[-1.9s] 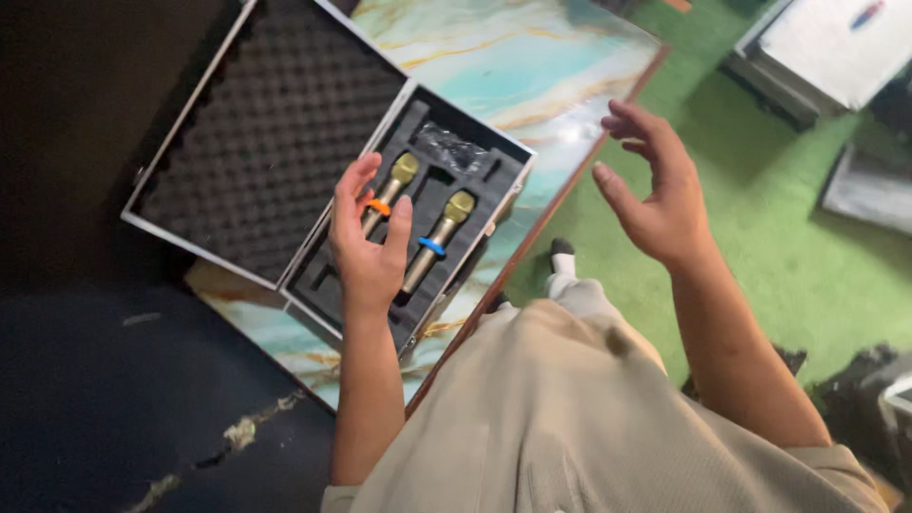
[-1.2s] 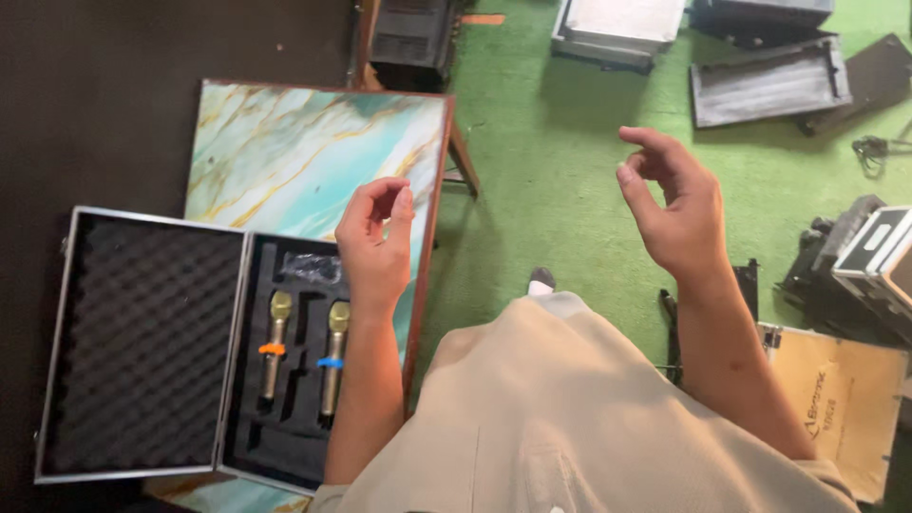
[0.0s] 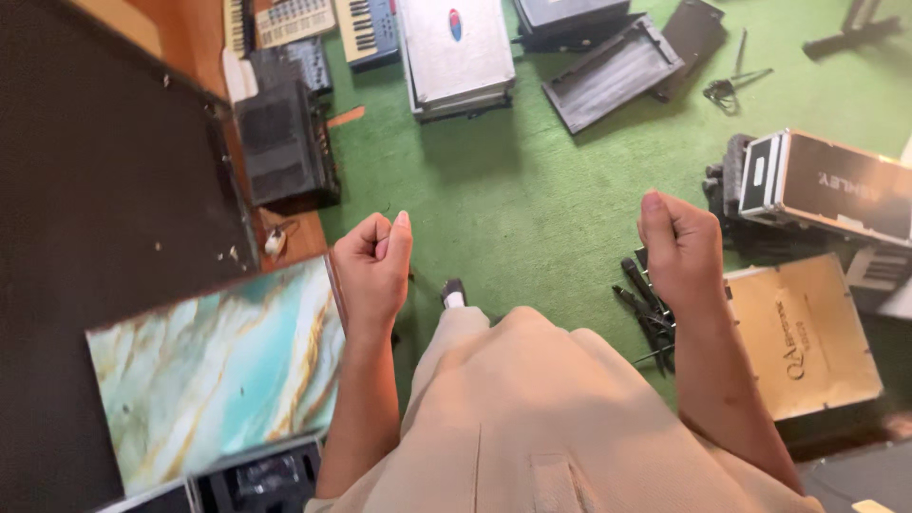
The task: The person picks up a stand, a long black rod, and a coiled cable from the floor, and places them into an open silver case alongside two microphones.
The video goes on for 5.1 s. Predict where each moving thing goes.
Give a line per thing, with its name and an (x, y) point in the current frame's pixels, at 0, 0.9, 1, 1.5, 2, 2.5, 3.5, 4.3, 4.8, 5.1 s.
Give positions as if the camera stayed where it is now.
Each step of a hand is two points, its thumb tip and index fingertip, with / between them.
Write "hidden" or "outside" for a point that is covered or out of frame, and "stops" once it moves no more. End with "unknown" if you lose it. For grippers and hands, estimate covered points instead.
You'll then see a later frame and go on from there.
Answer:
left hand: (402, 220)/(380, 263) (410, 106)/(415, 42) (427, 94)/(437, 37) (580, 30)/outside (752, 4)/outside outside outside outside outside outside
right hand: (651, 197)/(658, 244) (587, 158)/(622, 113) (608, 156)/(646, 112) (790, 115)/(844, 73) outside outside outside outside outside outside

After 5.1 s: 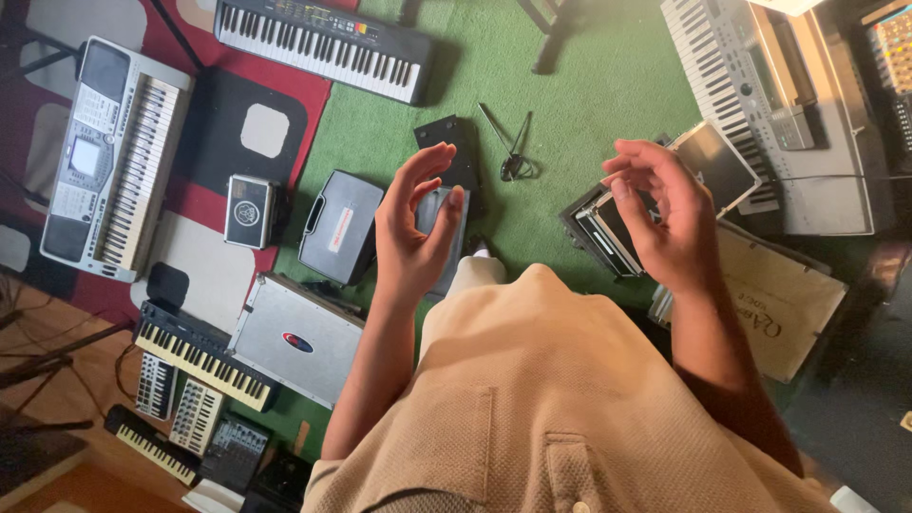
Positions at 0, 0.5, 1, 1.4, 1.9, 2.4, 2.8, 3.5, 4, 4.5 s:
long black antenna rod: hidden hidden hidden hidden hidden (470, 114) (470, 114) (472, 128) (474, 139) (472, 128)
left hand: (459, 189)/(441, 147) (448, 126)/(434, 90) (477, 89)/(450, 47) (458, 74)/(436, 46) (469, 116)/(460, 107) (488, 139)/(479, 131) (488, 156)/(481, 150) (480, 161)/(478, 156) (479, 159)/(473, 153) (478, 154)/(474, 147)
right hand: (616, 182)/(618, 148) (582, 124)/(583, 89) (601, 54)/(591, 27) (564, 61)/(559, 36) (519, 115)/(519, 98) (513, 143)/(513, 133) (511, 151)/(510, 142) (495, 161)/(496, 156) (484, 170)/(485, 165) (482, 159)/(483, 156)

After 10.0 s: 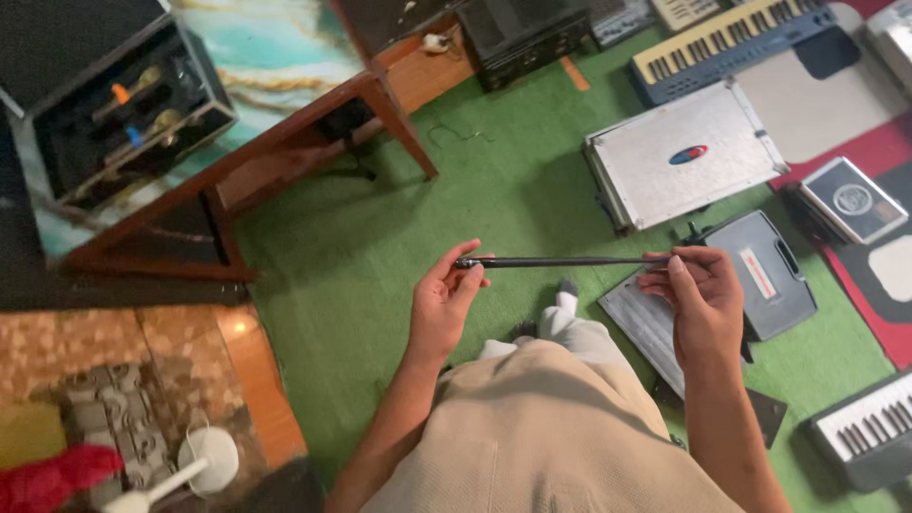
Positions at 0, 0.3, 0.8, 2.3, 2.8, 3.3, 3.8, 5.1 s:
long black antenna rod: (561, 261) (502, 228) (442, 194) (217, 264) (164, 218) (120, 170) (63, 162) (38, 92)
left hand: (479, 273)/(477, 245) (428, 257)/(418, 230) (382, 256)/(364, 239) (175, 322)/(166, 308) (130, 276)/(121, 268) (100, 230)/(94, 226) (34, 210)/(35, 204) (10, 128)/(15, 124)
right hand: (677, 265)/(679, 256) (610, 204)/(610, 194) (519, 129)/(516, 125) (284, 197)/(282, 195) (220, 156)/(218, 155) (165, 107)/(163, 107) (117, 113)/(121, 113) (90, 70)/(98, 67)

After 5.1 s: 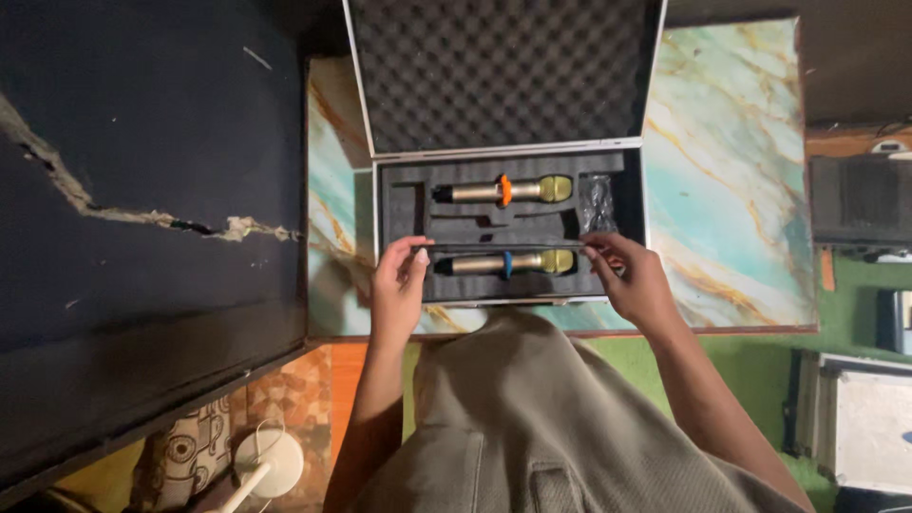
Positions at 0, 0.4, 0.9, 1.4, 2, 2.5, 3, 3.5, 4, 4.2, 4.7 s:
long black antenna rod: (504, 247) (506, 234) stops
left hand: (424, 254)/(423, 240) (431, 243)/(433, 231) (444, 238)/(441, 231) (446, 234)/(441, 234) (448, 235)/(444, 235) (499, 249)/(496, 208) (464, 242)/(453, 206) (477, 239)/(453, 188) (505, 263)/(476, 207) (505, 269)/(480, 210) (457, 259)/(456, 214)
right hand: (587, 252)/(584, 240) (590, 237)/(592, 230) (575, 232)/(573, 229) (567, 231)/(566, 227) (568, 231)/(570, 226) (504, 254)/(515, 213) (535, 242)/(550, 203) (555, 235)/(572, 191) (611, 244)/(627, 200) (619, 261)/(640, 216) (621, 302)/(639, 270)

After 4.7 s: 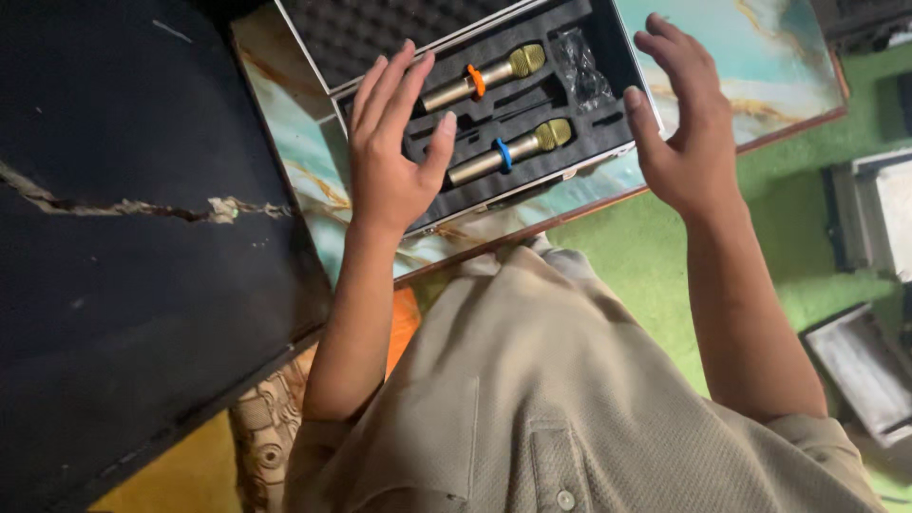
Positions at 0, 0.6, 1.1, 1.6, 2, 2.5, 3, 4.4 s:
left hand: (445, 117)/(426, 61) (598, 104)/(570, 129) (906, 129)/(869, 155) outside outside outside outside outside
right hand: (637, 99)/(645, 47) (808, 192)/(786, 192) outside outside outside outside outside outside

